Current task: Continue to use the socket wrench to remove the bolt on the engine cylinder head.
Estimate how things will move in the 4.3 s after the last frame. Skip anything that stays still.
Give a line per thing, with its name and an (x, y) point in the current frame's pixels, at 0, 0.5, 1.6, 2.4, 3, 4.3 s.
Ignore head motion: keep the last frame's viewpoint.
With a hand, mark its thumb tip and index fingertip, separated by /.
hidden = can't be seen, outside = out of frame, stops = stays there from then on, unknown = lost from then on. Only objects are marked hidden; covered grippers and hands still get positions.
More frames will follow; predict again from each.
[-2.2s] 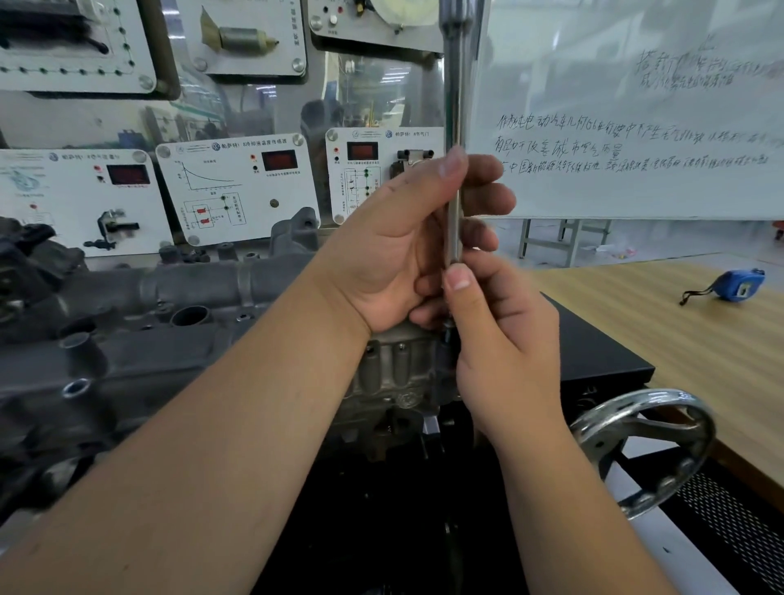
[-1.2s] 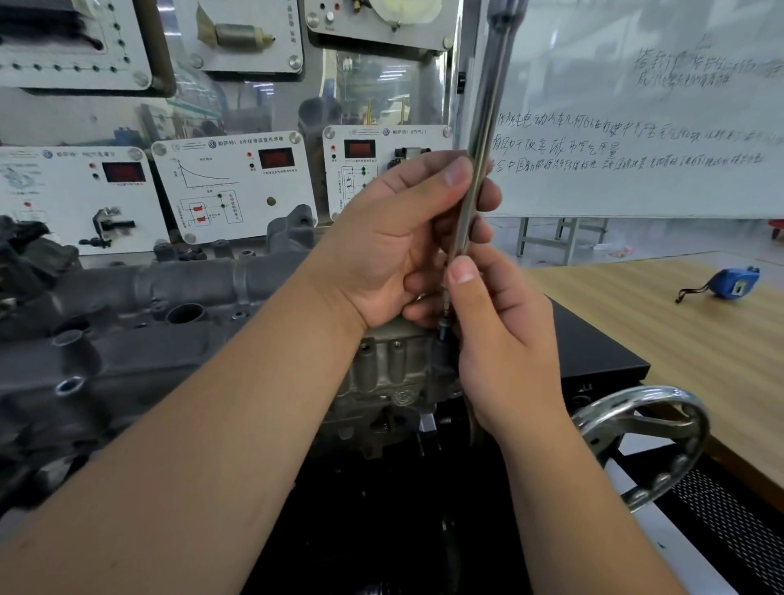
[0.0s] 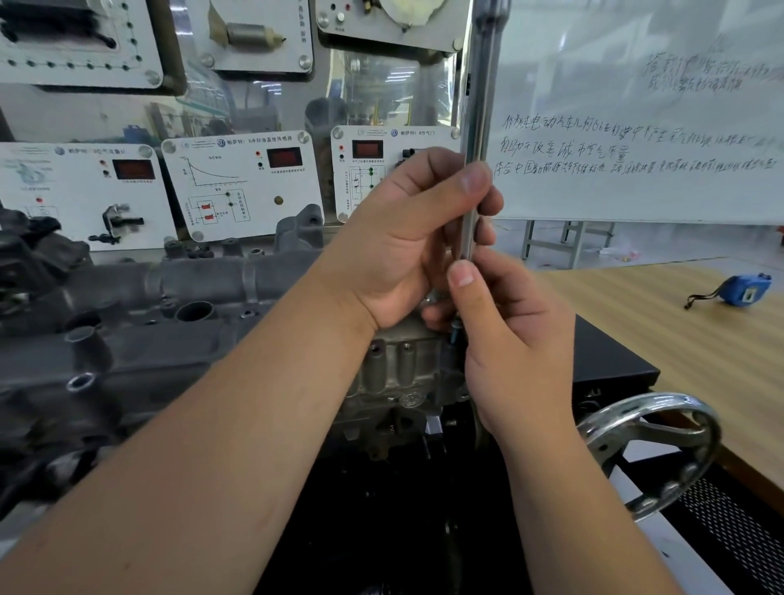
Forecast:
left hand: (476, 178)/(471, 184) (474, 169)/(489, 173) (475, 176)/(475, 176) (466, 160)/(516, 165) (468, 163)/(508, 169) (472, 167)/(481, 181)
right hand: (461, 264)/(450, 242) (454, 259)/(458, 247) (454, 256)/(435, 261) (468, 251)/(449, 263) (456, 258)/(437, 270) (457, 259)/(441, 273)

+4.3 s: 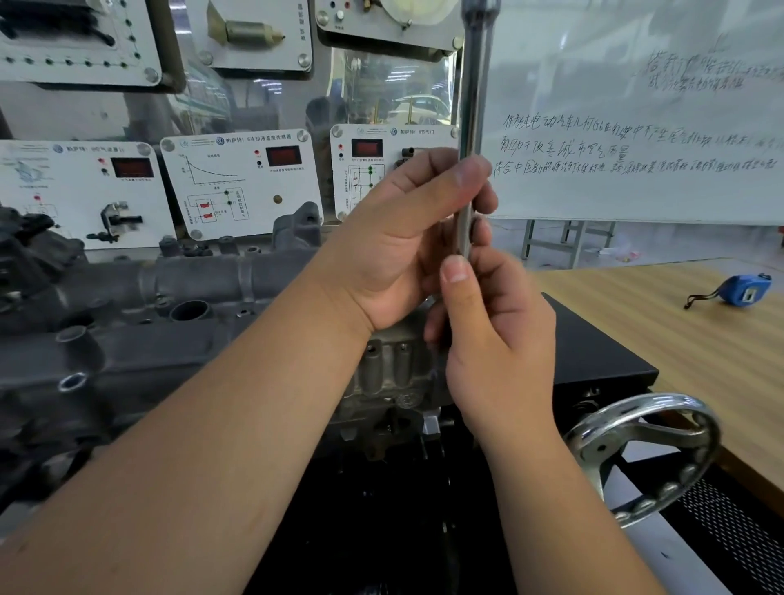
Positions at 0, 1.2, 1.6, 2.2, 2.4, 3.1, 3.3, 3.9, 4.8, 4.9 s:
left hand: (469, 164)/(478, 178) (459, 151)/(510, 160) (503, 173)/(475, 184) (489, 153)/(475, 171) (460, 156)/(503, 157) (488, 187)/(475, 180) (466, 153)/(480, 171) (460, 144)/(491, 167) (467, 164)/(487, 164) (470, 169)/(473, 169)
right hand: (454, 257)/(437, 270) (464, 247)/(429, 287) (474, 244)/(430, 277) (460, 245)/(439, 272) (476, 244)/(434, 276) (455, 251)/(449, 247) (467, 247)/(440, 268) (457, 249)/(425, 269) (462, 247)/(435, 255) (444, 256)/(439, 250)

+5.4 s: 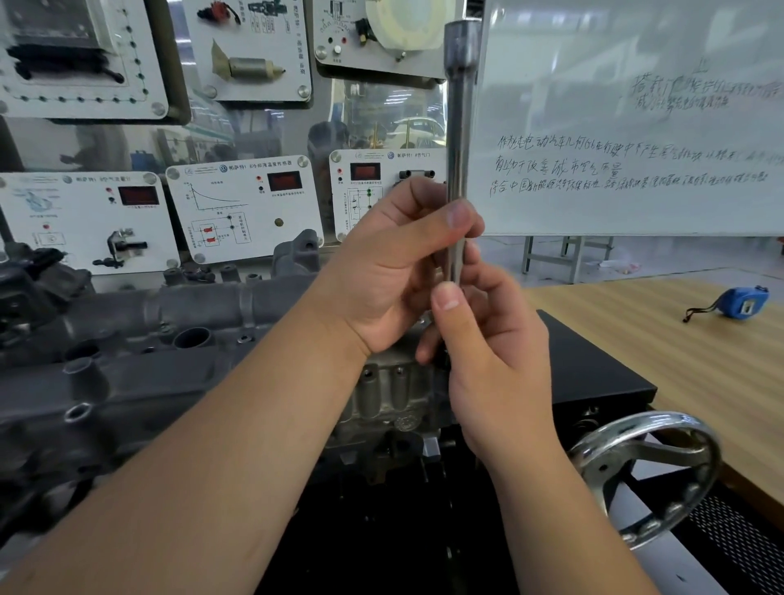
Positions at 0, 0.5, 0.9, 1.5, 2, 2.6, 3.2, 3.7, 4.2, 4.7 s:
left hand: (463, 214)/(453, 208) (461, 204)/(475, 201) (453, 196)/(492, 193) (459, 198)/(485, 200) (447, 188)/(491, 198) (454, 193)/(487, 190) (456, 194)/(485, 196) (455, 193)/(485, 191) (456, 193)/(476, 193) (454, 196)/(488, 193)
right hand: (442, 282)/(437, 270) (443, 282)/(433, 274) (458, 274)/(430, 289) (455, 274)/(431, 278) (461, 275)/(427, 291) (457, 278)/(427, 281) (449, 279)/(438, 271) (451, 281)/(430, 262) (457, 276)/(425, 270) (458, 277)/(421, 289)

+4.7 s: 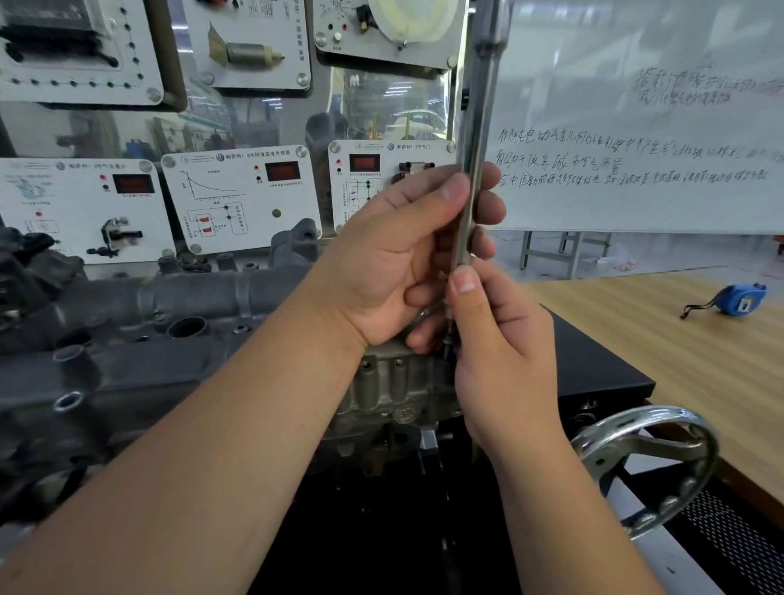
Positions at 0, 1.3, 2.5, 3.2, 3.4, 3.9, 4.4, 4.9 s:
chrome socket wrench extension bar: (473, 166) (464, 170) (469, 177) (464, 176) (462, 176) (459, 176) (459, 174) (465, 174)
left hand: (458, 184)/(492, 181) (460, 186)/(490, 193) (463, 194)/(480, 194) (500, 207)/(475, 201) (455, 165)/(485, 185) (453, 175)/(478, 189) (465, 184)/(469, 194) (463, 187)/(473, 198)
right hand: (460, 267)/(422, 279) (437, 264)/(425, 263) (453, 264)/(427, 264) (446, 262)/(437, 277) (461, 256)/(425, 291) (453, 260)/(427, 301) (455, 258)/(425, 300) (459, 258)/(426, 289)

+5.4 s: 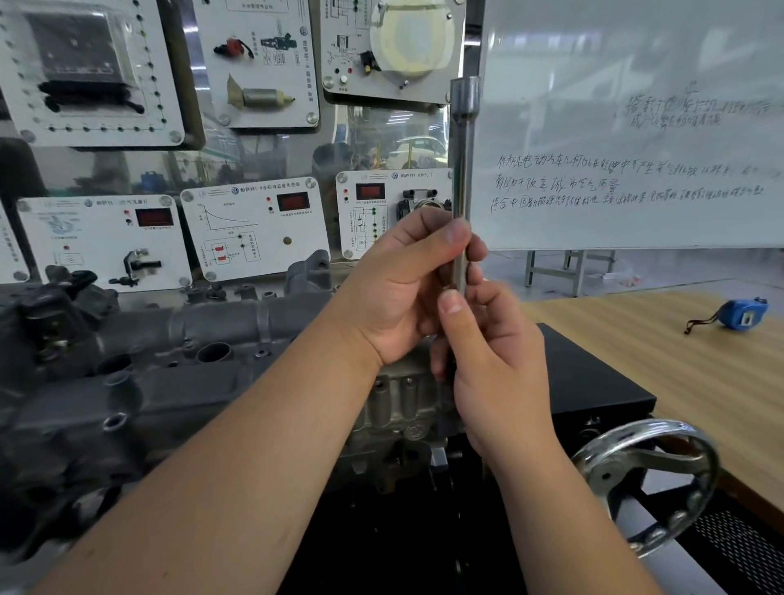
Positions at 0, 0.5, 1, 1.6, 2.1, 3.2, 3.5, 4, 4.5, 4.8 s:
left hand: (491, 235)/(464, 236) (476, 241)/(473, 234) (456, 219)/(486, 227) (491, 240)/(479, 234) (461, 225)/(473, 231) (459, 223)/(465, 234) (455, 220)/(485, 226) (455, 221)/(483, 228) (457, 220)/(488, 232) (475, 201)/(480, 232)

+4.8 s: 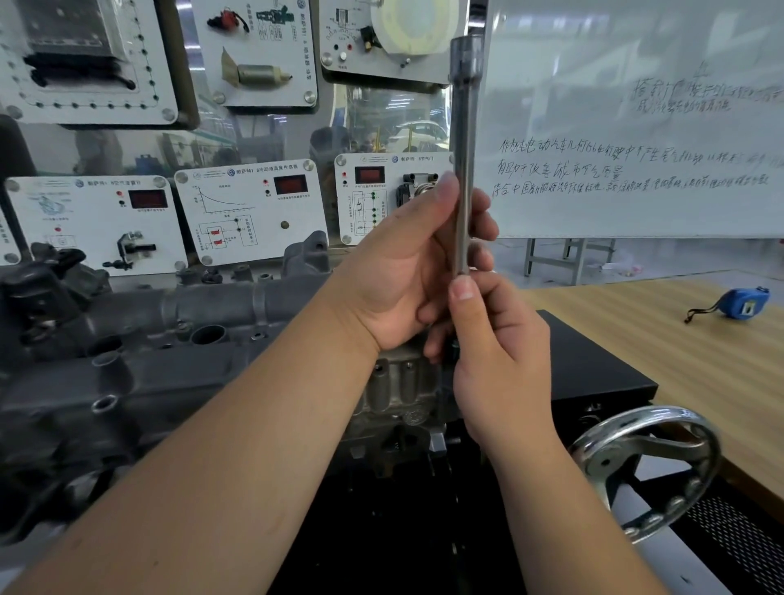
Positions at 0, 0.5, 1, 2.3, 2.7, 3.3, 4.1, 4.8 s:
chrome socket wrench extension bar: (463, 190) (466, 191) (464, 191) (479, 190) (469, 191) (470, 190) (394, 171) (412, 242)
dark metal bolt: (452, 348) (452, 350) (452, 351) (457, 347) (455, 349) (457, 347) (451, 347) (491, 321)
left hand: (482, 175)/(486, 210) (491, 188)/(479, 209) (467, 212)/(466, 216) (461, 196)/(493, 203) (472, 176)/(491, 201) (462, 178)/(503, 205) (393, 163)/(418, 170) (420, 210)/(431, 227)
right hand: (460, 276)/(439, 299) (458, 277)/(437, 298) (450, 279)/(442, 287) (470, 273)/(438, 291) (467, 272)/(431, 296) (473, 277)/(439, 297) (432, 344)/(431, 316) (495, 268)/(507, 276)

